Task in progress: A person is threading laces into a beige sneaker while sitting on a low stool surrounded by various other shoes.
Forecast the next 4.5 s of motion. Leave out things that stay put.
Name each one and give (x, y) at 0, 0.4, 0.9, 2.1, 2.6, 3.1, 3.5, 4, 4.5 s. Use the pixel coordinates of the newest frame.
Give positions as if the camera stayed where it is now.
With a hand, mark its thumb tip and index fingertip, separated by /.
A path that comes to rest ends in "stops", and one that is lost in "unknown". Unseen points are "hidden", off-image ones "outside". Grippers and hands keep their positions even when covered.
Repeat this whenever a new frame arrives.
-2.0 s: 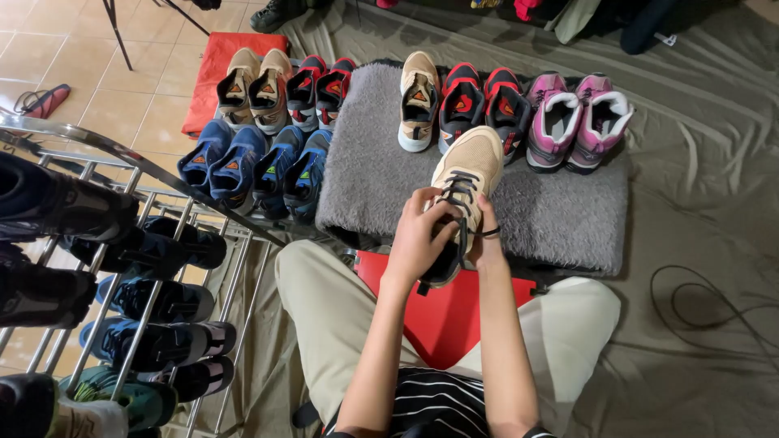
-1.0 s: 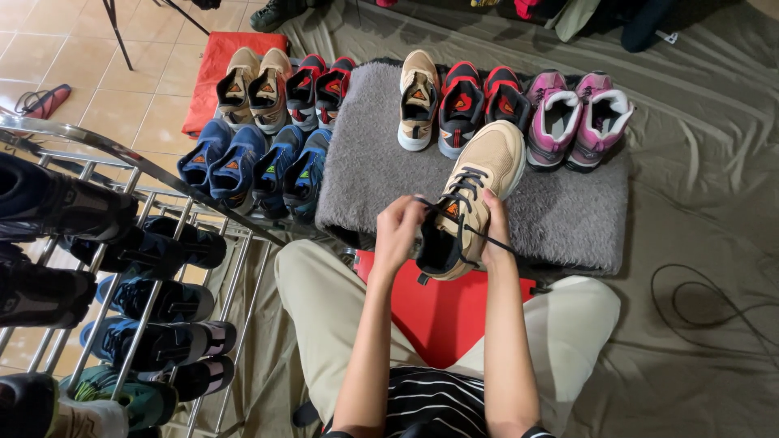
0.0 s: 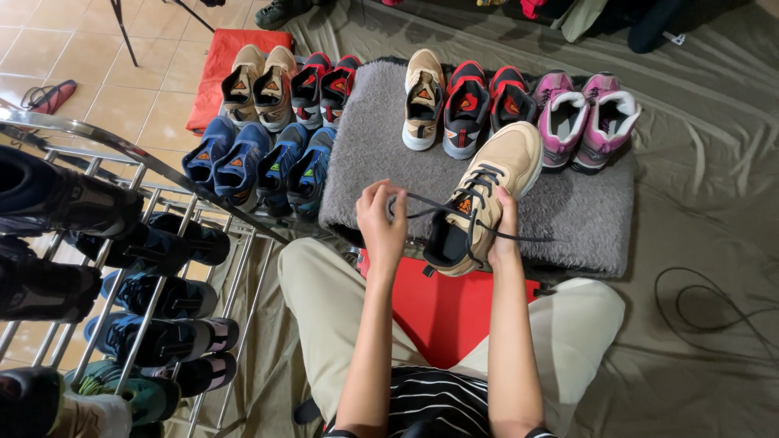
beige sneaker with black laces: (483, 198) (481, 197) (484, 198) (474, 203) (440, 205) (396, 189) (379, 183) (363, 190) (405, 199)
left hand: (404, 195)/(401, 196) (464, 227)/(463, 221) (420, 203)/(419, 204) (435, 213)/(440, 225) (425, 202)/(429, 199) (393, 203)/(374, 191) (396, 201)/(354, 191) (351, 192)/(349, 191) (398, 195)/(401, 193)
right hand: (500, 183)/(488, 181) (493, 179)/(475, 180) (502, 183)/(483, 182) (496, 180)/(476, 179) (462, 185)/(442, 188) (450, 213)/(456, 202) (422, 239)/(427, 228) (455, 220)/(453, 230) (466, 202)/(465, 192)

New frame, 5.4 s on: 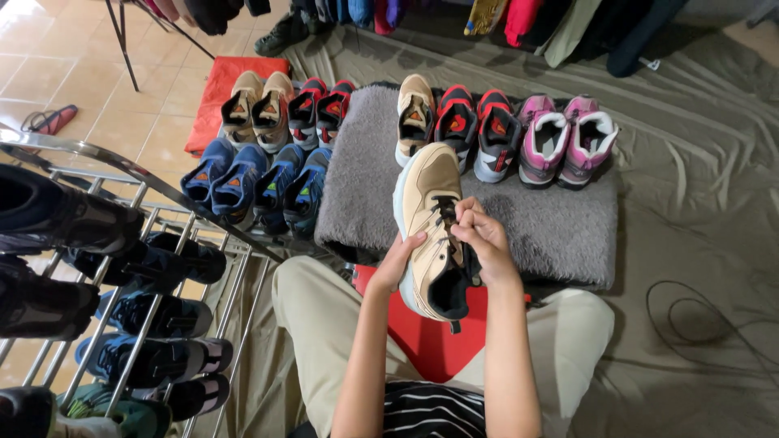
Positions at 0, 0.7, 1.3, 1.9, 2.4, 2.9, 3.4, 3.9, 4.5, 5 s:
beige sneaker with black laces: (431, 229) (419, 221) (409, 213) (405, 211) (407, 210) (399, 206) (405, 202) (397, 202) (399, 203) (407, 200)
left hand: (430, 226)/(417, 209) (428, 231)/(405, 211) (423, 223)/(390, 203) (418, 221)/(381, 201) (426, 222)/(378, 200) (415, 219)/(366, 198) (427, 220)/(376, 196) (416, 221)/(366, 199) (419, 219)/(367, 199) (429, 222)/(377, 196)
right hand: (451, 227)/(468, 241) (442, 239)/(445, 246) (451, 228)/(455, 234) (460, 211)/(462, 220) (436, 223)/(438, 219) (468, 211)/(471, 214) (439, 219)/(440, 219) (469, 213)/(468, 205) (469, 206)/(463, 208) (441, 217)/(444, 223)

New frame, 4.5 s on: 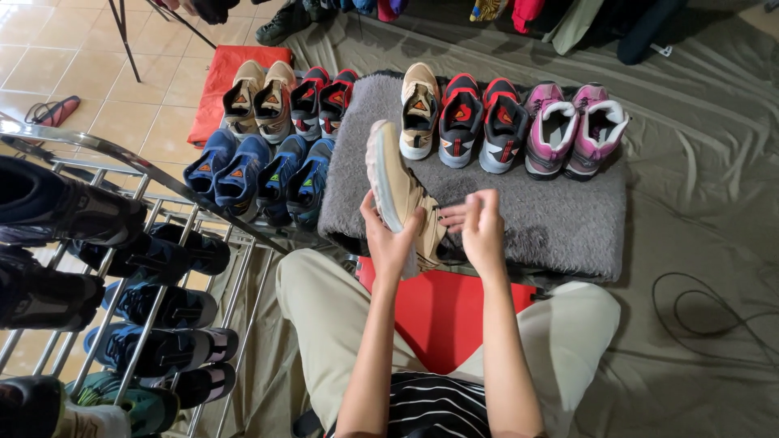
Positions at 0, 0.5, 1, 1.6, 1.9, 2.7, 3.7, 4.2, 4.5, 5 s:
beige sneaker with black laces: (402, 195) (410, 192) (406, 191) (393, 194) (396, 203) (436, 213) (444, 210) (459, 204) (465, 208) (465, 213)
left hand: (422, 211)/(370, 190) (433, 214)/(380, 187) (427, 213)/(374, 186) (410, 210)/(364, 193) (399, 207)/(372, 190) (414, 222)/(408, 203) (412, 208)/(414, 206) (443, 226)/(436, 223) (418, 208)/(424, 219) (420, 213)/(421, 216)
right hand: (473, 198)/(467, 199) (445, 209)/(448, 215) (444, 207)/(449, 204) (468, 199)/(466, 199) (486, 200)/(490, 195) (457, 196)/(440, 206) (437, 206)/(464, 189) (439, 208)/(487, 192) (453, 208)/(484, 195) (447, 210)/(487, 197)

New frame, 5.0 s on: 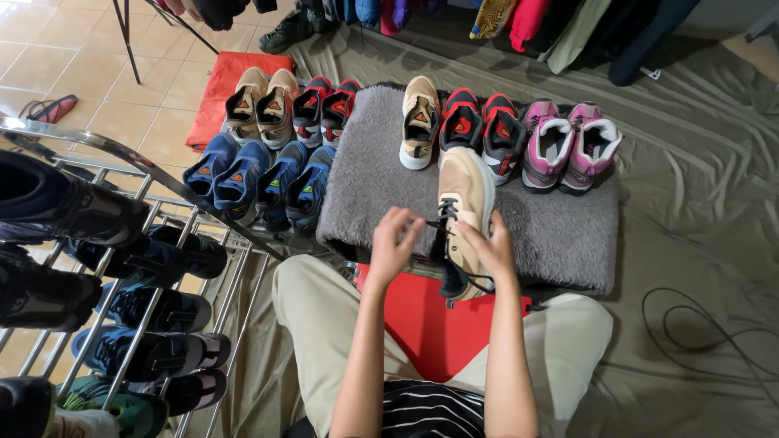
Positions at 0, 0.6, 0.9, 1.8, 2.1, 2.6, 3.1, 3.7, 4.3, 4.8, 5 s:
left hand: (421, 220)/(422, 224) (446, 230)/(434, 234) (414, 218)/(408, 226) (412, 217)/(403, 229) (443, 233)/(430, 236) (396, 213)/(392, 226) (447, 234)/(435, 239) (443, 231)/(433, 236) (430, 223)/(433, 234) (440, 237)/(432, 231) (436, 238)/(433, 236)
right hand: (448, 218)/(485, 207) (444, 218)/(479, 204) (453, 217)/(487, 206) (448, 217)/(479, 207) (440, 217)/(476, 206) (461, 215)/(490, 207) (446, 219)/(476, 208) (443, 220)/(474, 208) (448, 215)/(478, 211) (440, 221)/(471, 213) (439, 221)/(469, 213)

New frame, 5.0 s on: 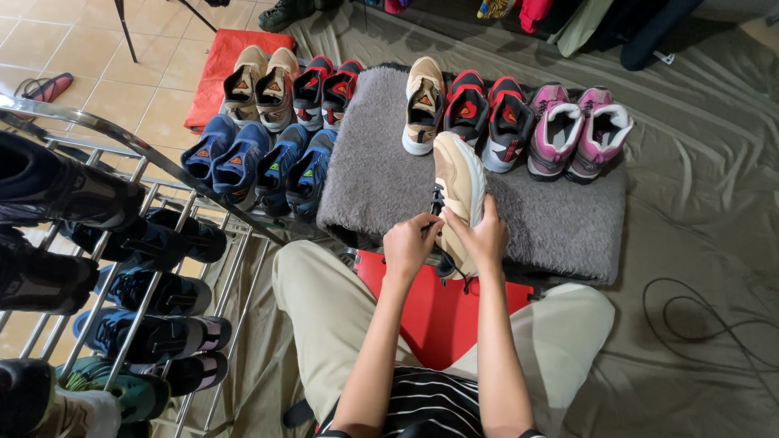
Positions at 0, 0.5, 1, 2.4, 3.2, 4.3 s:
beige sneaker with black laces: (459, 202) (460, 201) (476, 199) (437, 221) (433, 217) (434, 204)
left hand: (440, 226)/(437, 224) (441, 226)/(437, 217) (425, 217)/(424, 231) (455, 235)/(438, 209) (451, 242)/(426, 205) (450, 234)/(408, 184)
right hand: (443, 209)/(474, 201) (444, 208)/(475, 200) (463, 199)/(497, 193) (452, 231)/(464, 225) (447, 227)/(459, 232) (483, 220)/(477, 207)

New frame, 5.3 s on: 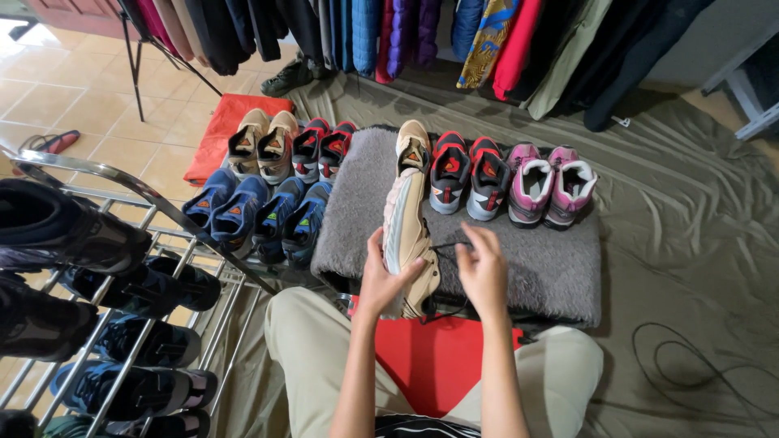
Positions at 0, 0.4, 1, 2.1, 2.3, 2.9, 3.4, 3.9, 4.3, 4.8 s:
beige sneaker with black laces: (410, 241) (410, 240) (414, 240) (406, 245) (407, 243) (408, 242) (411, 247) (415, 247) (420, 248) (424, 250)
left hand: (425, 262)/(382, 226) (428, 257)/(385, 228) (431, 258)/(389, 229) (423, 250)/(389, 234) (425, 247)/(395, 239) (428, 249)/(387, 235) (430, 247)/(390, 239) (434, 248)/(395, 239) (436, 250)/(397, 242) (438, 248)/(404, 243)
right hand: (460, 244)/(463, 224) (436, 244)/(435, 243) (435, 245)/(433, 237) (427, 249)/(432, 253) (436, 244)/(438, 253) (434, 251)/(434, 237) (464, 240)/(460, 237) (440, 245)/(440, 243) (460, 246)/(451, 238) (472, 237)/(468, 236)

